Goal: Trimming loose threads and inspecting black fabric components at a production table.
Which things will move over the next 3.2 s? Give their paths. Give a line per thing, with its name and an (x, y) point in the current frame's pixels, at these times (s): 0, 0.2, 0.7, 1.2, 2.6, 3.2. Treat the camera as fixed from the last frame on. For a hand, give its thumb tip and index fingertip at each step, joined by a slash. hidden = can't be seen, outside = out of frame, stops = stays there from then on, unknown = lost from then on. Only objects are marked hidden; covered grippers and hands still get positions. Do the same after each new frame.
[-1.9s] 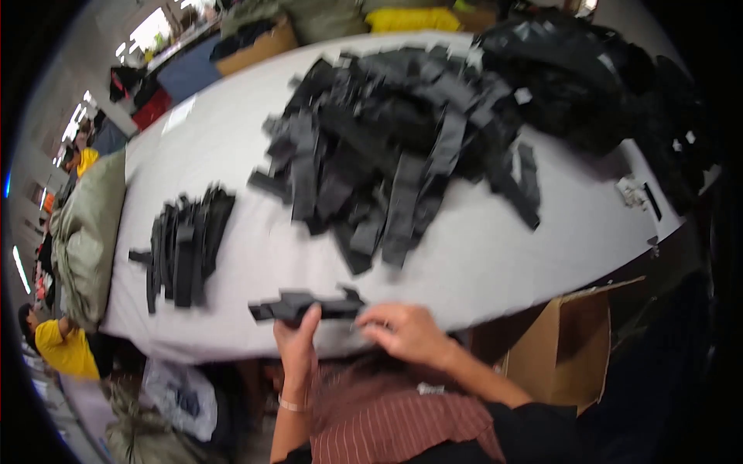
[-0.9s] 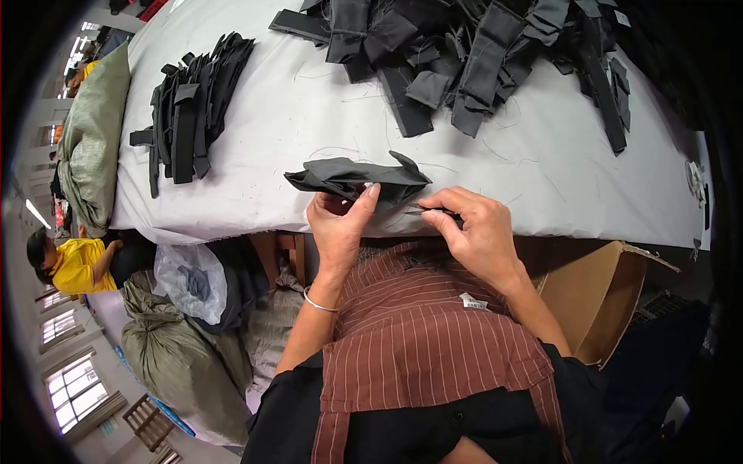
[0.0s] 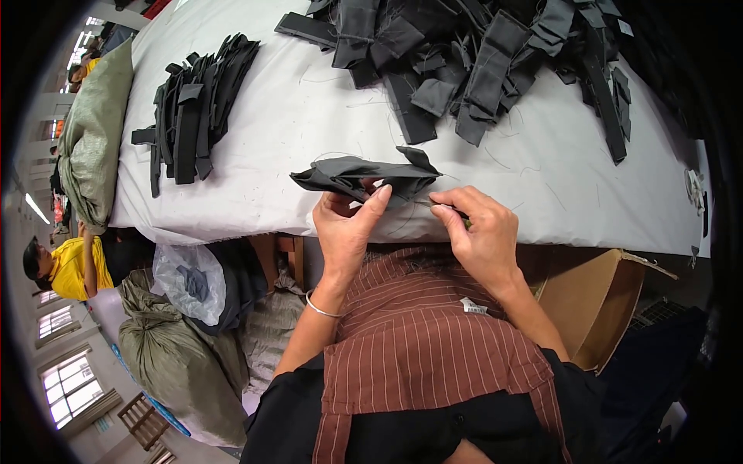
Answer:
black fabric strip: (366, 175) (366, 175) (370, 175) (367, 175) (355, 181) (396, 208)
thread snips with yellow ribbon: (447, 206) (447, 207) (436, 204) (431, 203) (415, 201) (429, 179)
left hand: (384, 190)/(372, 179) (383, 189)/(371, 179) (389, 190)/(377, 179) (384, 190)/(373, 181) (389, 201)/(371, 178) (396, 197)/(379, 156)
right hand: (436, 209)/(438, 203) (437, 208)/(439, 201) (438, 206)/(437, 199) (431, 209)/(430, 199) (418, 205)/(416, 201) (426, 184)/(425, 173)

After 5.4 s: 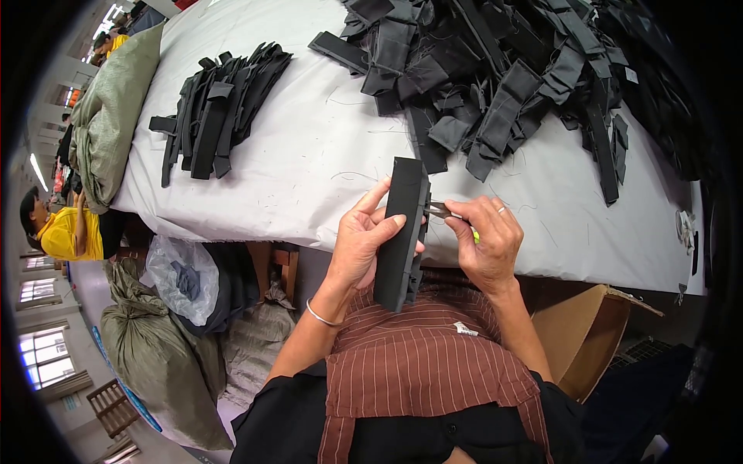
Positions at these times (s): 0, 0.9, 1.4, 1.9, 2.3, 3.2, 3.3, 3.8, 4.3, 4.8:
black fabric strip: hidden (404, 235) (404, 241) (398, 263) (401, 259) (409, 236) (409, 235) (406, 228) stops
thread snips with yellow ribbon: (450, 212) (451, 205) (446, 186) (461, 209) (465, 204) (420, 271) (419, 270) (432, 224) (425, 223) (424, 222)
right hand: (448, 217)/(451, 207) (449, 209)/(453, 201) (446, 190)/(446, 178) (458, 215)/(453, 204) (460, 212)/(458, 200) (426, 259)/(420, 251) (425, 256)/(419, 250) (426, 227)/(426, 213) (423, 220)/(427, 216) (423, 220)/(430, 219)

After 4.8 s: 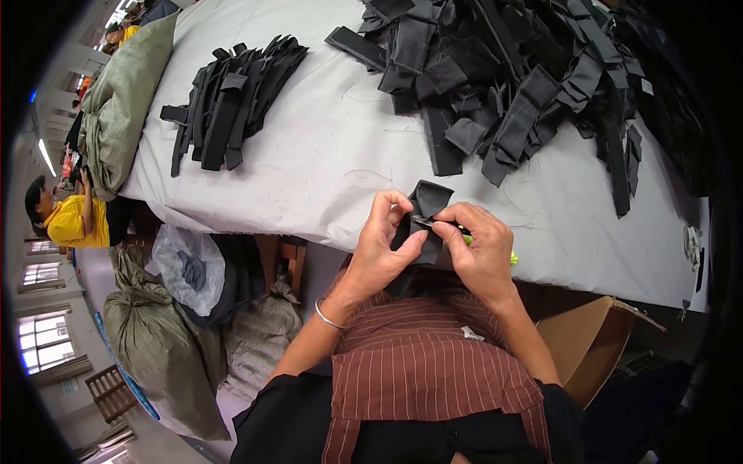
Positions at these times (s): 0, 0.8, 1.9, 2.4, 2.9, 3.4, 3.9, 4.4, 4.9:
black fabric strip: (418, 232) (408, 233) (409, 237) (409, 235) (412, 231) (436, 225) (416, 231) (415, 237) (422, 244)
thread snips with yellow ribbon: (437, 225) (462, 229) (457, 227) (457, 226) (466, 213) (487, 193) (455, 234) (468, 217) (453, 210)
left hand: (421, 237)/(407, 205) (401, 224)/(412, 188) (400, 230)/(417, 193) (400, 228)/(418, 194) (405, 229)/(418, 196) (422, 229)/(428, 212) (410, 204)/(416, 214) (408, 205)/(410, 220) (415, 218)/(416, 233)
right hand: (436, 223)/(443, 222) (457, 230)/(457, 224) (452, 226)/(452, 220) (450, 228)/(451, 222) (448, 218)/(454, 205) (462, 189)/(470, 189) (444, 233)/(436, 222) (452, 227)/(449, 207) (455, 217)/(454, 200)

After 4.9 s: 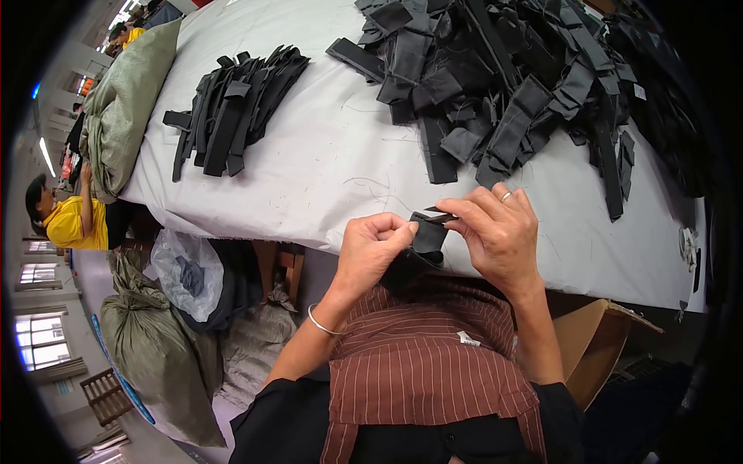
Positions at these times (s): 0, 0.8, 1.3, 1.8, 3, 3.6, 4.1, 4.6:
black fabric strip: (418, 249) (418, 253) (416, 253) (413, 250) (410, 261) (394, 266) (397, 267) (399, 273)
thread snips with yellow ribbon: (448, 216) (449, 221) (458, 219) (458, 228) (450, 241) (450, 237) (448, 237) (480, 242)
left hand: (412, 224)/(412, 239) (414, 229)/(415, 241) (413, 225)/(413, 240) (408, 227)/(407, 242) (403, 229)/(388, 257) (385, 226)/(379, 256) (386, 225)/(380, 257) (388, 229)/(380, 262)
right hand: (450, 223)/(448, 206) (456, 225)/(451, 214) (465, 220)/(462, 215) (462, 227)/(460, 220) (455, 240)/(449, 234) (439, 244)/(432, 225) (438, 245)/(432, 227) (464, 253)/(472, 230)

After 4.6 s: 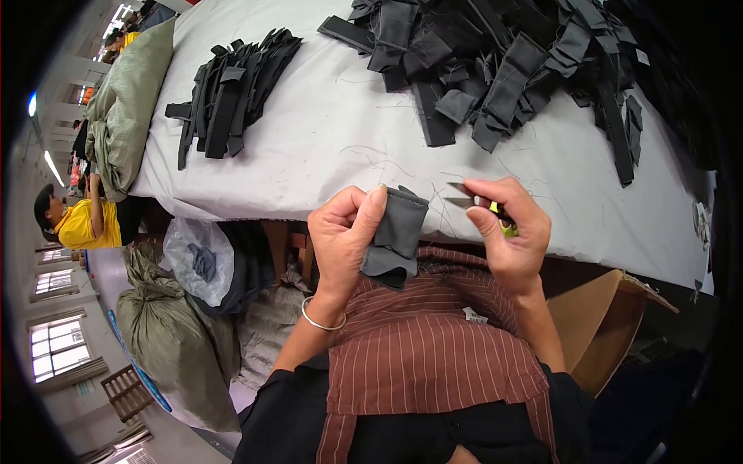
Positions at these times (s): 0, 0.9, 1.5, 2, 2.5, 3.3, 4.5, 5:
black fabric strip: (395, 235) (406, 231) (406, 190) (398, 174) (411, 185) (412, 182) (423, 179) (425, 168)
thread snips with yellow ribbon: (478, 200) (450, 202) (483, 194) (455, 211) (460, 221) (450, 211) (463, 186) (444, 186)
left hand: (380, 191)/(375, 225) (390, 186)/(382, 222) (398, 208)/(392, 192) (394, 204)/(389, 195) (402, 212)/(391, 204) (405, 210)/(400, 205) (422, 207)/(423, 186) (424, 207)/(427, 192)
right hand: (463, 212)/(469, 187) (452, 216)/(459, 194) (470, 201)/(470, 179) (454, 216)/(450, 199) (450, 226)/(446, 213) (434, 219)/(439, 206) (455, 190)/(458, 177) (436, 191)/(445, 179)

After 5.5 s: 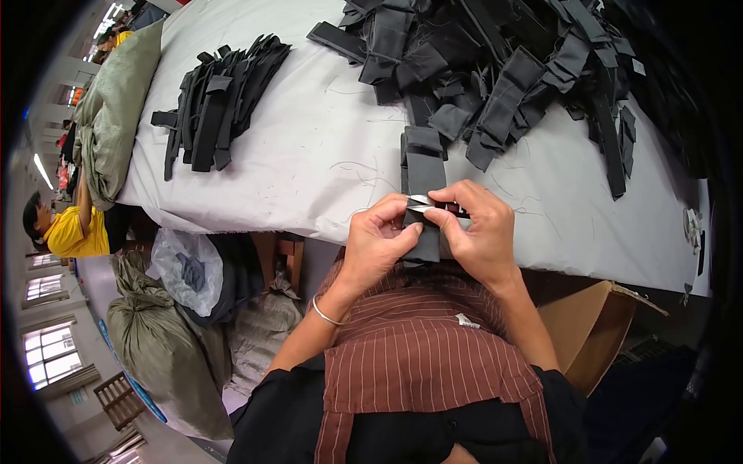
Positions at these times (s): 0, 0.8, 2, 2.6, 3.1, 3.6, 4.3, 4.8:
black fabric strip: (423, 188) (425, 213) (424, 208) (421, 208) (418, 208) (411, 210) (208, 139) (190, 98)
thread snips with yellow ribbon: (439, 205) (461, 192) (456, 229) (451, 225) (440, 224) (449, 225) (393, 250) (432, 224)
left hand: (418, 229)/(424, 213) (416, 211)/(394, 161) (430, 207)/(418, 183) (425, 212)/(417, 184) (423, 214)/(414, 182) (413, 213)/(405, 179) (212, 136)/(193, 113) (342, 82)/(355, 69)
right hand: (430, 211)/(440, 200) (438, 211)/(433, 170) (458, 231)/(462, 222) (456, 228)/(461, 225) (437, 228)/(448, 223) (448, 230)/(454, 222) (396, 257)/(380, 240) (430, 232)/(418, 212)

